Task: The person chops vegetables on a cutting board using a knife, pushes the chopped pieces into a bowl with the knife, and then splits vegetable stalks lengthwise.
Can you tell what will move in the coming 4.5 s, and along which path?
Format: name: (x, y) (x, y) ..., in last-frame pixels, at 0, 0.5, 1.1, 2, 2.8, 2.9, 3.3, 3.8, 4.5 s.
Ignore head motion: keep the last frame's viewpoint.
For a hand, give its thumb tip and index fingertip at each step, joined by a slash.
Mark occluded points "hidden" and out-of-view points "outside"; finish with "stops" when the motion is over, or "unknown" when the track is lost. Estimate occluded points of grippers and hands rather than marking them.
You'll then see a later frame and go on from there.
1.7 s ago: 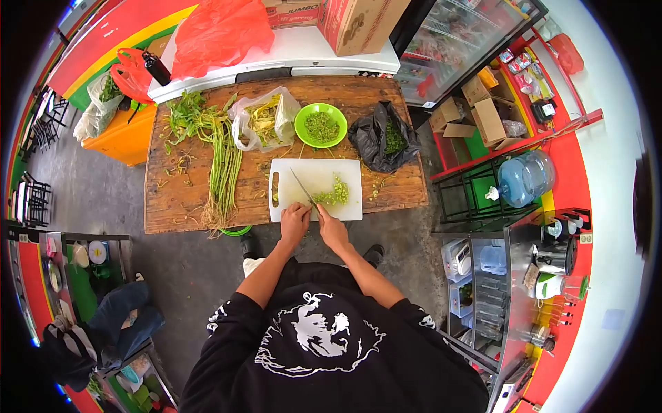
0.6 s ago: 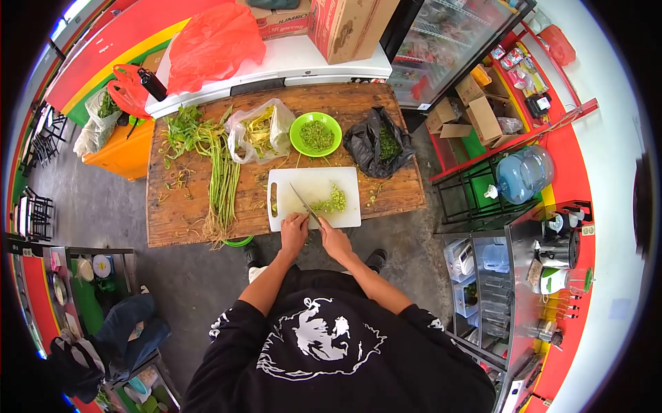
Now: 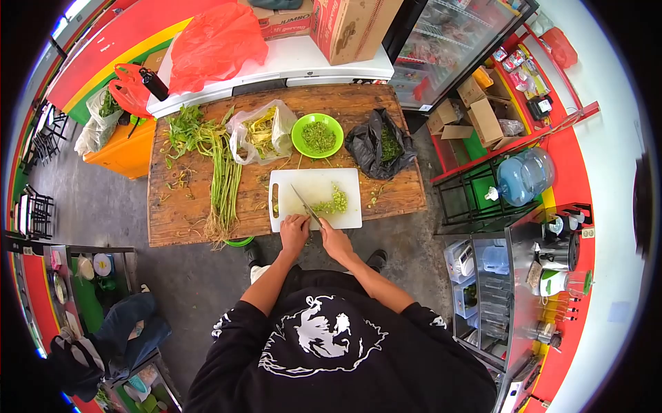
kitchen knife: (307, 206) (309, 205) (310, 203) (329, 208) (328, 215) (327, 216) (324, 220) (323, 218) (313, 207)
right hand: (321, 227)/(321, 215) (322, 227)/(322, 215) (321, 222)/(322, 212) (340, 228)/(341, 221) (341, 237)/(342, 227) (339, 239)/(340, 228) (337, 242)/(337, 231) (337, 242)/(337, 230) (327, 223)/(327, 214)

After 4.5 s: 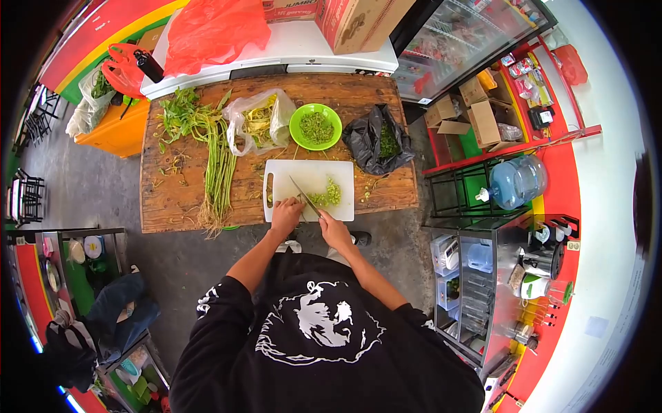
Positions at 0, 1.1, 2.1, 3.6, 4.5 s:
kitchen knife: (307, 199) (304, 201) (306, 202) (307, 207) (335, 205)
right hand: (320, 217)/(321, 208) (315, 220)/(316, 210) (317, 221)/(318, 212) (319, 228)/(320, 215) (345, 229)/(347, 220)

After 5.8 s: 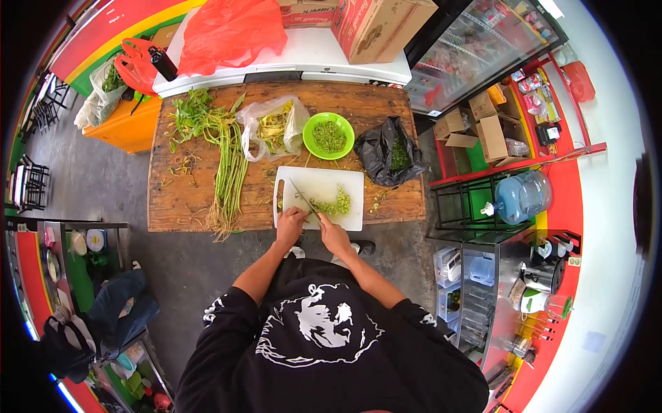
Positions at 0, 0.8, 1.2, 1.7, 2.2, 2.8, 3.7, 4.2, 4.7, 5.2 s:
kitchen knife: (306, 201) (311, 213) (310, 210) (308, 207) (308, 212) (315, 213) (308, 212) (305, 205) (305, 212) (320, 207)
right hand: (320, 222)/(321, 211) (323, 233)/(324, 222) (322, 228)/(324, 218) (322, 224)/(322, 215) (321, 232)/(323, 221) (328, 232)/(330, 224) (322, 229)/(322, 219) (318, 222)/(319, 214) (318, 231)/(319, 221) (331, 229)/(331, 218)

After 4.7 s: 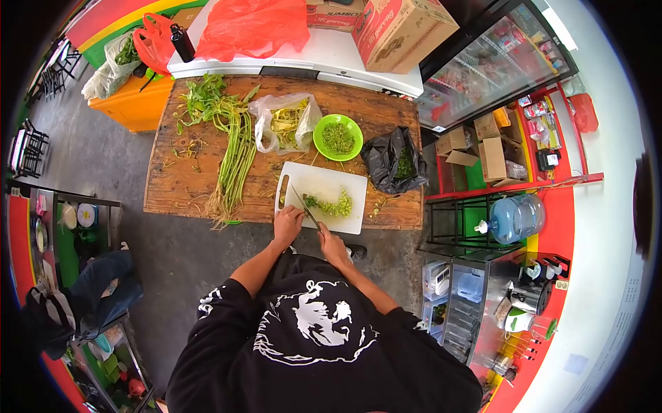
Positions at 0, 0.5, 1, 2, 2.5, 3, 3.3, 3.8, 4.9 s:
kitchen knife: (307, 210) (323, 206) (356, 213) (361, 203) (359, 199) (349, 213) (366, 211) (363, 212) (372, 198)
left hand: (302, 212)/(303, 209) (302, 213)/(302, 208) (324, 217)/(314, 188) (344, 209)/(333, 182) (338, 202)/(330, 176) (343, 207)/(342, 186) (295, 190)/(287, 179) (278, 192)/(275, 187) (286, 193)/(283, 201)
right hand: (318, 230)/(320, 220) (332, 228)/(333, 218) (357, 234)/(359, 226) (363, 223)/(364, 217) (366, 220)/(366, 213) (354, 236)/(355, 230) (365, 232)/(369, 227) (364, 228)/(359, 229) (377, 215)/(370, 226)

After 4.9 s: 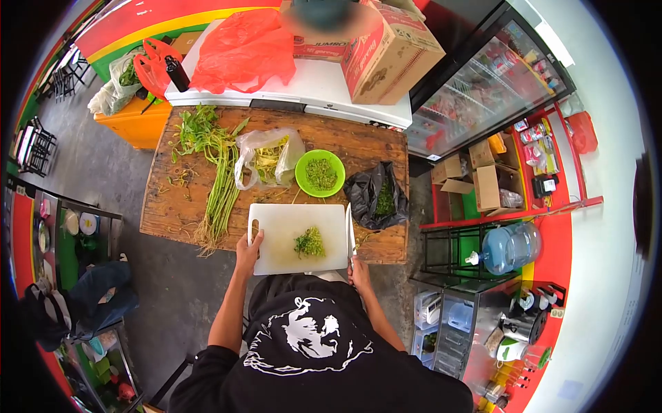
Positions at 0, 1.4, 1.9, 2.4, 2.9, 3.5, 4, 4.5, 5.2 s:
kitchen knife: (351, 234) (344, 184) (327, 208) (321, 201) (325, 182) (328, 182) (335, 184) (341, 207) (316, 242)
white cutting board: (298, 239) (299, 214) (301, 211) (301, 210) (301, 209) (298, 207) (295, 218) (294, 252) (290, 235)
pile of chopped green pieces: (309, 244) (308, 208) (311, 202) (309, 195) (319, 172) stops
left hand: (263, 230)/(261, 236) (263, 215)/(264, 218) (265, 211)/(267, 213) (266, 209)/(269, 212) (267, 208)/(270, 211) (267, 206)/(268, 207) (266, 227)/(267, 236) (263, 259)/(264, 265) (259, 237)/(247, 224)
right hand: (355, 252)/(348, 261) (357, 200)/(355, 205) (355, 210)/(351, 216) (345, 203)/(344, 207) (343, 188)/(343, 190) (343, 189)/(343, 192) (350, 197)/(346, 201) (344, 229)/(344, 234) (310, 265)/(309, 265)

